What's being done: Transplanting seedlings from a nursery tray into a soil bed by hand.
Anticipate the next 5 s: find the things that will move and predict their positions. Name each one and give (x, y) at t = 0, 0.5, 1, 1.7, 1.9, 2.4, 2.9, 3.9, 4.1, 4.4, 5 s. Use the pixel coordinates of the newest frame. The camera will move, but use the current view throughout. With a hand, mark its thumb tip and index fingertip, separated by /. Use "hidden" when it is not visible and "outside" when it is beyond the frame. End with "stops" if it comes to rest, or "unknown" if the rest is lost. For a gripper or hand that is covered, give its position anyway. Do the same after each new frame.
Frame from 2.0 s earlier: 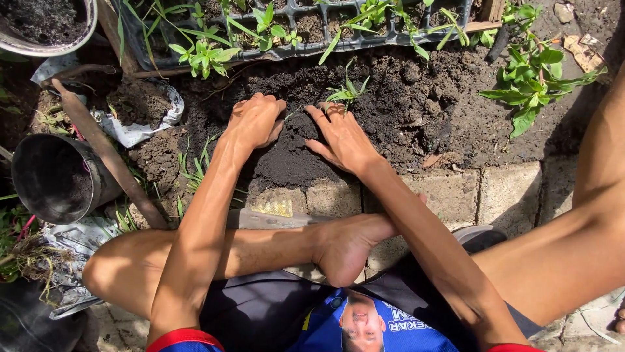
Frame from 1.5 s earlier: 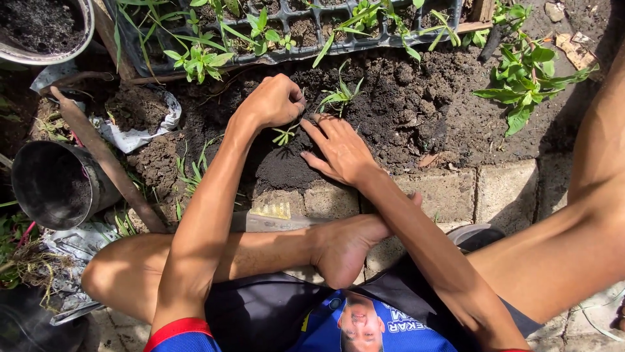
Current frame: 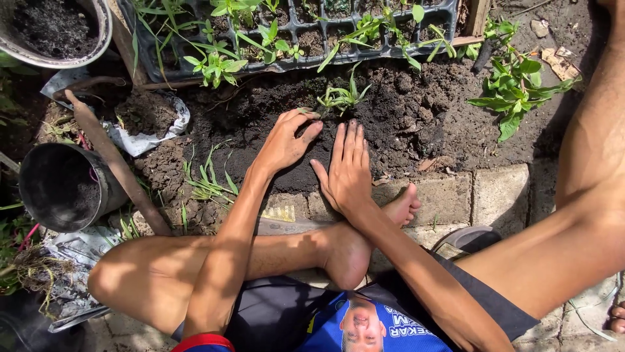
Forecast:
small seedling with a tuft of narrow leaves: (311, 113) (304, 105) (311, 132) (316, 109) (305, 146) (300, 146) (295, 94) stops
left hand: (319, 127)/(318, 120) (308, 132)/(308, 127) (310, 142)/(311, 129) (311, 130)/(317, 122) (301, 137)/(308, 125) (306, 135)/(310, 121) (309, 192)/(292, 142) (302, 132)/(304, 116) (304, 130)/(306, 115) (305, 137)/(308, 120) (207, 168)/(213, 152)
right hand: (312, 160)/(340, 127) (303, 144)/(318, 105) (314, 141)/(322, 110) (315, 142)/(326, 120) (339, 153)/(325, 111) (321, 141)/(315, 112) (305, 200)/(322, 127) (311, 133)/(310, 101) (313, 133)/(313, 103) (311, 135)/(316, 106) (257, 204)/(267, 156)

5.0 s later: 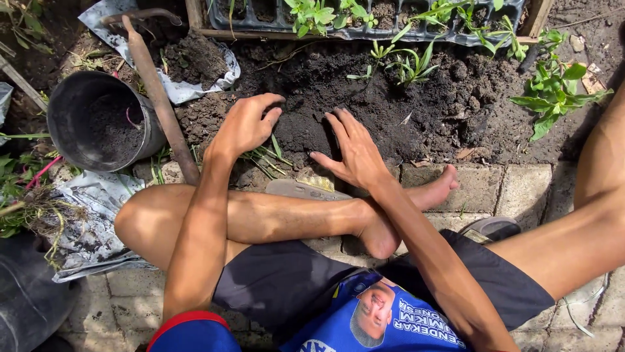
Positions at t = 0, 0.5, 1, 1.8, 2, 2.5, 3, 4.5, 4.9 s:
small thin seedling with few leaves: (276, 149) (273, 142) (294, 90) (323, 89) (315, 83) (331, 92) (337, 79) (332, 89) (333, 86)
left hand: (278, 109)/(281, 97) (272, 117)/(280, 107) (301, 92)/(301, 86) (329, 88)/(332, 84) (325, 80)/(326, 84) (334, 88)/(331, 92) (332, 93)/(327, 94) (320, 102)/(324, 86) (325, 95)/(329, 88)
right hand: (312, 158)/(327, 113) (286, 157)/(293, 142) (311, 106)/(311, 100) (304, 142)/(323, 102) (316, 124)/(331, 90) (332, 115)/(347, 90) (332, 124)/(345, 88) (327, 98)/(330, 85) (329, 101)/(331, 84)

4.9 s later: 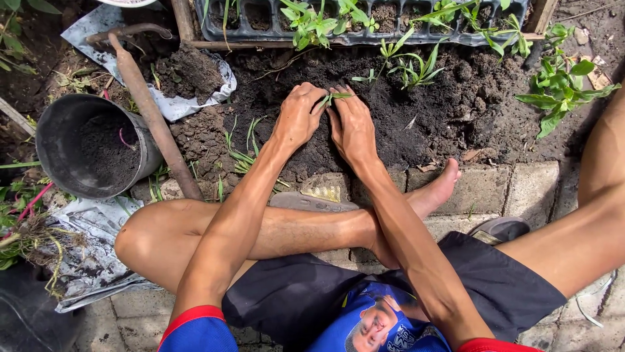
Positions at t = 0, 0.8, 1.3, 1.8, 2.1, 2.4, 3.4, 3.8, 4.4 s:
larger seedling with long grass-like leaves: (244, 154) (244, 154) (246, 122) (248, 76) (280, 70) (264, 68) (284, 83) (295, 84) (293, 117)
left hand: (323, 104)/(327, 96) (275, 147)/(276, 130) (264, 138)/(269, 128) (263, 81)/(241, 60) (287, 99)/(284, 82) (278, 90)/(281, 78) (296, 96)/(294, 86) (296, 103)/(297, 100) (284, 124)/(293, 119)
right hand: (328, 110)/(330, 92) (278, 178)/(288, 144) (281, 180)/(283, 164) (291, 103)/(293, 95) (296, 100)/(295, 93) (286, 108)/(291, 86) (274, 140)/(302, 118) (289, 138)/(309, 111) (294, 130)/(310, 111)

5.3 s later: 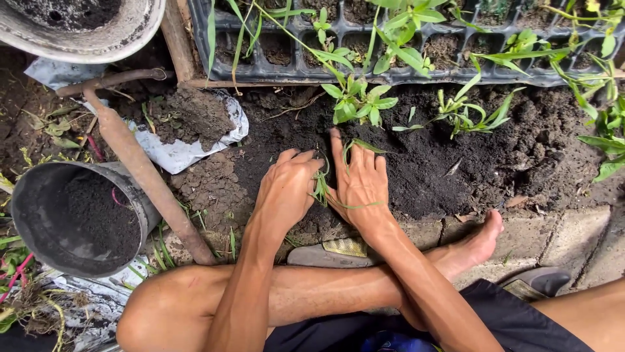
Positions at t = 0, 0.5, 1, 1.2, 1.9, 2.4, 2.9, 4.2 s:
larger seedling with long grass-like leaves: (322, 187) (324, 184) (331, 134) (335, 136) (336, 150) (341, 148) stops
left hand: (313, 184)/(318, 161) (308, 179)/(320, 164) (320, 147)/(323, 140) (322, 148)/(320, 141) (324, 162)/(325, 142) (327, 160)/(321, 134) (325, 143)/(321, 135) (284, 185)/(282, 153)
right hand: (325, 182)/(335, 125) (318, 176)/(325, 140) (320, 197)/(349, 157) (316, 185)/(337, 151) (322, 171)/(335, 138) (350, 149)/(355, 125) (355, 136)/(359, 126) (320, 199)/(342, 166)

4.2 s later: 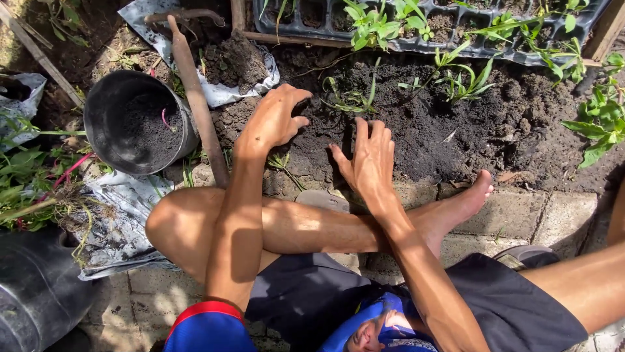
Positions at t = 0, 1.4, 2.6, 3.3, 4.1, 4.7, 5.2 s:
small seedling with star-shaped leaves: (281, 164) (296, 85) (309, 99) hidden hidden (310, 111) (310, 111)
left hand: (305, 122)/(307, 96) (294, 79)/(295, 66) (308, 106)/(316, 85) (323, 97)/(330, 71) (331, 108)/(333, 100) (385, 135)/(374, 122) (373, 102)/(372, 94)
right hand: (333, 147)/(356, 120) (297, 128)/(302, 118) (313, 118)/(311, 100) (356, 122)/(369, 109) (364, 101)/(366, 94) (400, 119)/(430, 99) (411, 105)/(425, 86)

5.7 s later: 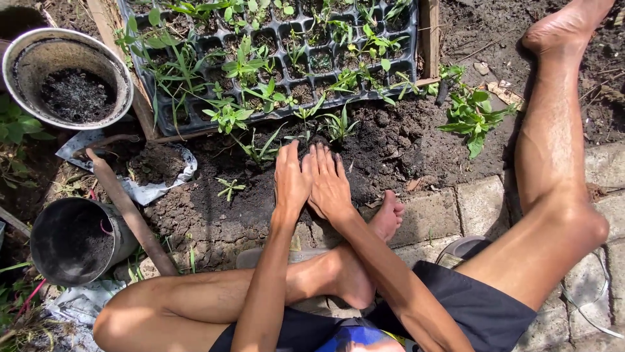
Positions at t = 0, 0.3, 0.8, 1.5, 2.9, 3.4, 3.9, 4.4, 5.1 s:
left hand: (307, 158)/(298, 143) (307, 149)/(304, 150) (305, 147)/(304, 146) (317, 156)/(307, 140) (283, 160)/(286, 155) (264, 162)/(258, 159) (261, 161)/(262, 159) (265, 166)/(263, 159) (285, 170)/(278, 156)
right hand: (309, 178)/(311, 149) (338, 144)/(349, 130) (342, 148)/(346, 141) (330, 163)/(339, 144) (296, 167)/(297, 154) (290, 156)/(289, 149) (287, 145)/(289, 150) (285, 148)/(283, 143) (297, 177)/(281, 143)

